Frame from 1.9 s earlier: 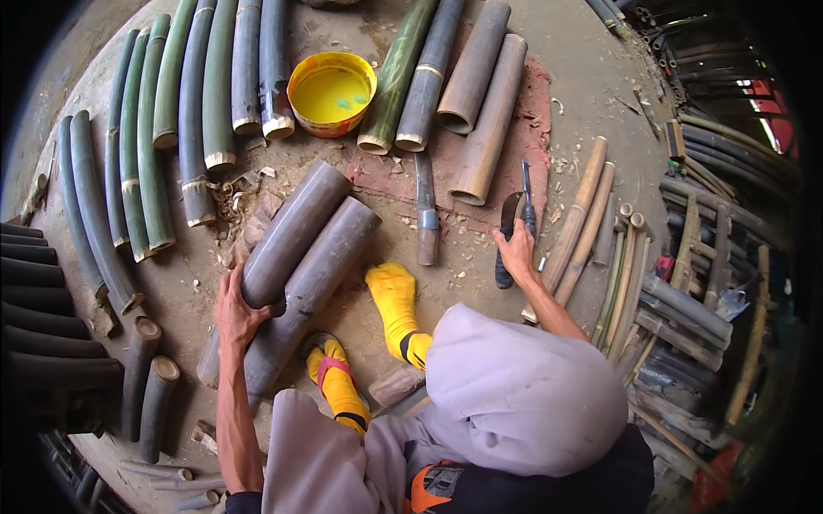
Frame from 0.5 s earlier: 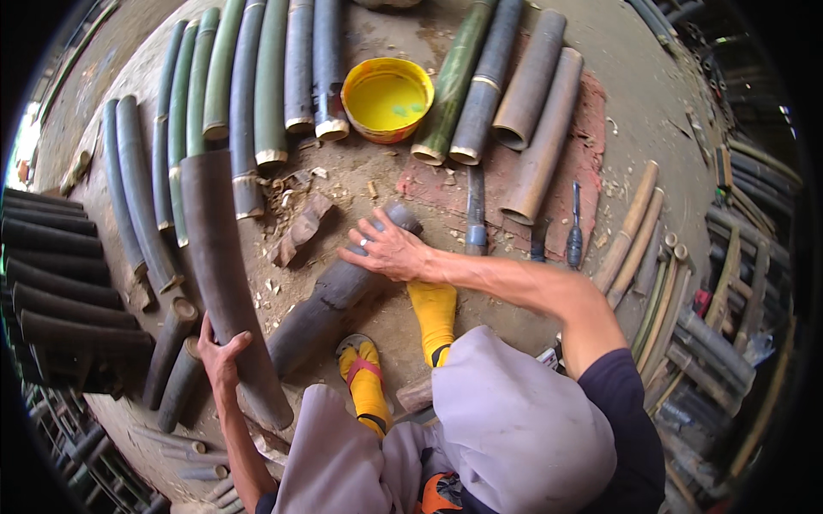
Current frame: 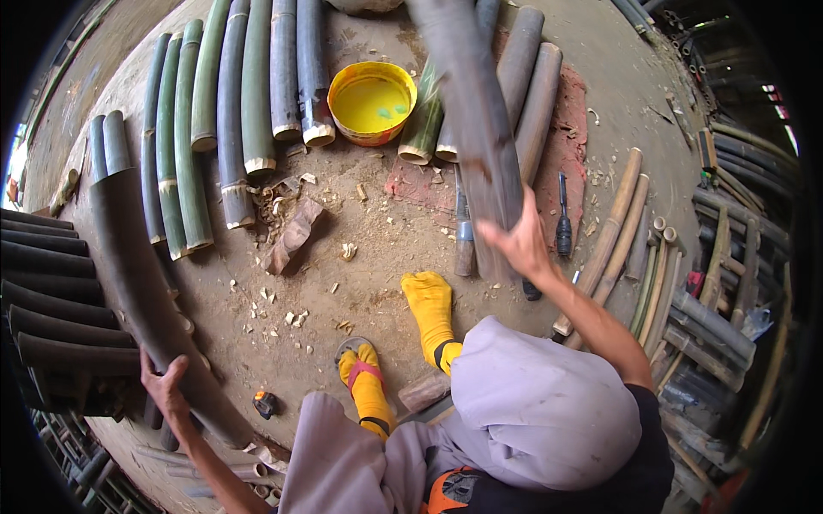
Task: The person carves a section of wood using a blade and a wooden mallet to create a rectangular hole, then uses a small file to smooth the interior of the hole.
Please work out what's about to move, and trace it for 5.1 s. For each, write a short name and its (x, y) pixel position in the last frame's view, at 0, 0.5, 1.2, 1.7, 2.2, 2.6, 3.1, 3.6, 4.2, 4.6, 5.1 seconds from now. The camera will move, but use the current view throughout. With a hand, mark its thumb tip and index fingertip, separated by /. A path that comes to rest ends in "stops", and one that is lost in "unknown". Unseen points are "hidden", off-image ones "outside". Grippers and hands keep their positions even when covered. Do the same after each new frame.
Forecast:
thick gray-brown bamboo section: (152, 321) (241, 297) (280, 288) (282, 274) (404, 146) (392, 142) (345, 258) (360, 270) stops
gray bamboo section with node: (478, 128) (523, 73) stops
smooth gray bamboo section: (518, 62) (518, 62) (558, 111) (559, 118) stops
tan bamboo section: (538, 113) (537, 120) (588, 143) (583, 153) stops
reddish wooden block: (293, 236) (293, 236) (293, 236) (293, 236) (293, 236) (293, 236) (289, 232) (302, 220) (286, 210) (286, 207) (276, 189)
blue-gray bamboo pole: (231, 109) (231, 109) (231, 109) (231, 109) (223, 120) (222, 71) stops
left hand: (182, 359)/(157, 331) (259, 344)/(234, 310) (292, 346)/(260, 304) (287, 286)/(267, 239) (257, 150)/(268, 176) (259, 156)/(247, 162) (299, 246)/(284, 227) (295, 248)/(284, 222) (286, 238)/(272, 214) (282, 238)/(271, 212) (261, 202)/(248, 181)
right hand: (479, 228)/(517, 176) (497, 151)/(512, 119) (564, 186)/(562, 156) (399, 311)/(373, 241) (412, 254)/(435, 186) (402, 253)/(418, 194) (373, 329)/(391, 270) (367, 301)/(375, 238) (365, 311)/(370, 245) (368, 305)/(377, 240) (361, 303)/(373, 237)

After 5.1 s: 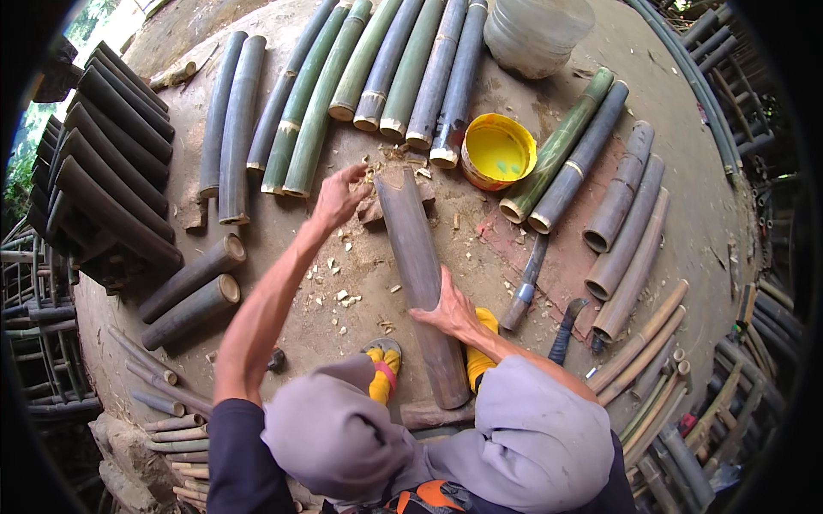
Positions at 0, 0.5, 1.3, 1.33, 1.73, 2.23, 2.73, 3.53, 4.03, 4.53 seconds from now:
thick gray-brown bamboo section: (422, 283) (414, 271) (393, 254) (395, 253) (399, 262) (413, 278) (419, 293) (404, 233) (405, 224) (404, 226)
yellow bucket: (498, 152) (498, 152) (498, 152) (498, 152) (498, 152) (498, 152) (498, 152) (498, 152) (500, 145) (516, 115)
left hand: (369, 188)/(365, 165) (395, 186)/(398, 181) (400, 189)/(402, 187) (399, 189)/(400, 185) (412, 245)/(379, 227) (434, 268)/(402, 259) (438, 266)/(406, 260) (393, 203)/(386, 185) (389, 206)/(378, 191) (275, 178)/(275, 197)
right hand: (412, 313)/(446, 264) (472, 304)/(478, 280) (476, 276)/(489, 247) (475, 271)/(488, 242) (477, 278)/(486, 253) (474, 302)/(488, 285) (453, 365)/(465, 351) (479, 281)/(487, 273) (507, 183)/(499, 180) (532, 147)/(519, 150)

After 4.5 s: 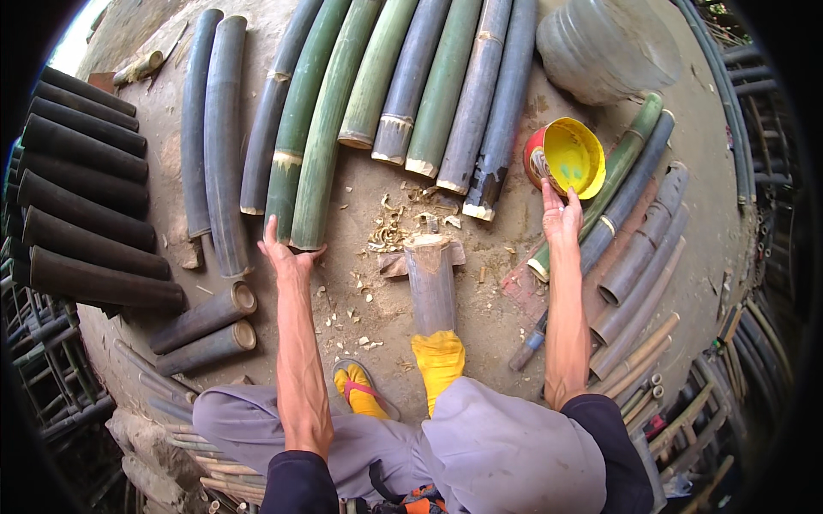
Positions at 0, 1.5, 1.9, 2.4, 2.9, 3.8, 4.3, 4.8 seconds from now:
yellow bucket: (563, 158) (579, 165) stops
long machete: (534, 338) (534, 338) (534, 338) (534, 338) (541, 319) (475, 234) (463, 226) (462, 223)
long gray bamboo pole: (477, 90) (508, 133) (435, 240) (462, 225) (365, 345) (463, 482) (456, 427) (468, 429)
green bamboo pole: (325, 122) (375, 34) stops
green bamboo pole with pale ring: (293, 122) (345, 27) stops
left hand: (278, 217)/(278, 226) (452, 183)/(464, 194) (345, 308)/(344, 241) (477, 222)/(454, 104) (401, 418)/(324, 193) outside/(343, 473) outside/(346, 451) outside/(360, 450)
right hand: (570, 189)/(554, 185) (486, 270)/(496, 233) (458, 253)/(454, 223) unknown

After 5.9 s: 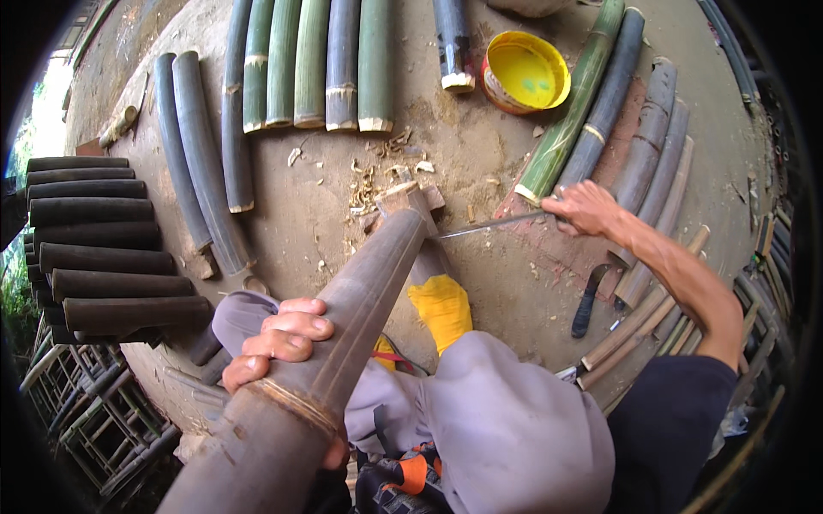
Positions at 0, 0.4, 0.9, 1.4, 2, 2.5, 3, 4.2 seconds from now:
long machete: (508, 220) (558, 231) (550, 261) (556, 242) (553, 254) (565, 248) (557, 115) (303, 164)
long gray bamboo pole: (321, 360) (326, 101) (411, 74) (424, 115) (463, 53) (463, 53) (460, 52) (413, 35)
dark blue stained bamboo pole: (453, 42) (453, 42) (453, 42) (453, 42) (444, 47) (419, 17) (398, 25) (398, 25)
left hand: (351, 485)/(248, 360) (410, 188)/(352, 149) (430, 103)/(406, 103) (440, 170)/(425, 150) (440, 81)/(437, 89) (385, 83)/(384, 80) (472, 149)/(439, 130) (335, 226)/(324, 216)
right hand: (558, 220)/(552, 207) (565, 282)/(575, 278) (542, 315)/(554, 314) (537, 291)/(549, 280) (531, 301)/(543, 302) (543, 301)/(562, 290) (586, 167)/(592, 138) (509, 370)/(535, 352)

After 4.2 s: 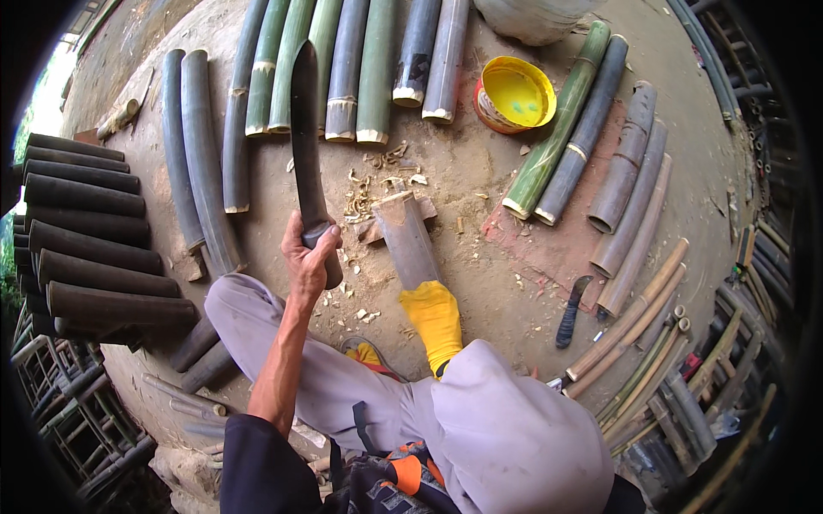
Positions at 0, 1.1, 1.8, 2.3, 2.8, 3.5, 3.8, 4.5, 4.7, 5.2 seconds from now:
long machete: (307, 167) (319, 187) (345, 229) (346, 227) (347, 227) (348, 227) (342, 234) (438, 109) (485, 99) (430, 153)
wooden mallet: hidden (519, 275) (480, 230) (464, 203) (439, 167) (408, 143) (472, 187) (503, 289) (501, 289) (513, 283)
left hand: (336, 226)/(326, 216) (318, 252)/(313, 256) (309, 249)/(286, 256) (311, 244)/(288, 251) (313, 244)/(291, 250) (318, 243)/(295, 251) (306, 257)/(293, 251) (386, 138)/(382, 120) (459, 99)/(453, 102) (367, 185)/(364, 175)
right hand: (495, 384)/(521, 366) (534, 330)/(566, 291) (468, 277)/(499, 208) unknown

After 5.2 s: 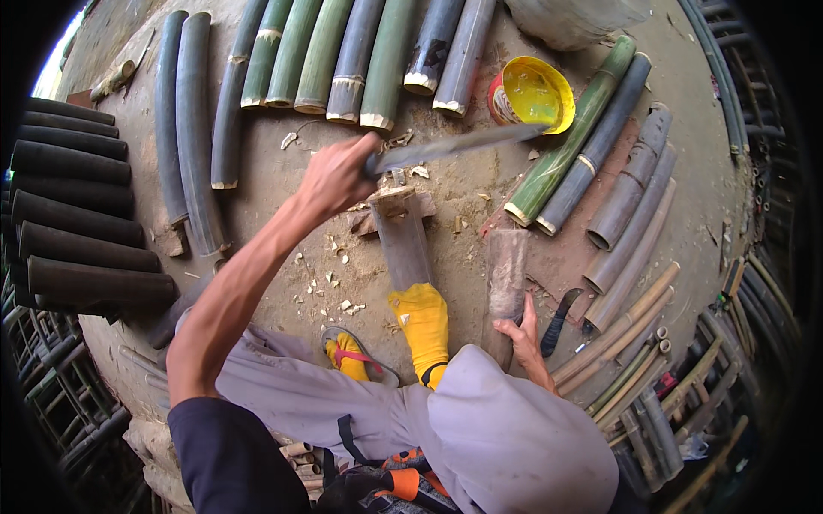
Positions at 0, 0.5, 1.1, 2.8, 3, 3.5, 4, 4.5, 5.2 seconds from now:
long machete: (440, 148) (360, 270) (355, 269) (348, 249) (355, 245) (332, 250) (348, 255) (333, 210) (336, 212)
wooden mallet: (505, 289) (469, 268) (462, 261) (407, 274) (408, 375) (401, 243) (511, 249) (452, 223) (452, 225)
left hand: (368, 173)/(366, 162) (300, 283)/(297, 276) (297, 280)/(294, 273) (293, 263)/(294, 248) (292, 260)/(295, 246) (291, 260)/(294, 244) (295, 289)/(286, 270) (275, 237)/(271, 225) (278, 240)/(271, 229)
right hand: (495, 319)/(515, 287) (459, 313)/(493, 260) (463, 306)/(489, 248) (451, 305)/(423, 258) (440, 337)/(408, 331) (448, 286)/(438, 225) (490, 294)/(536, 226) (445, 262)/(471, 186) (448, 263)/(470, 187)

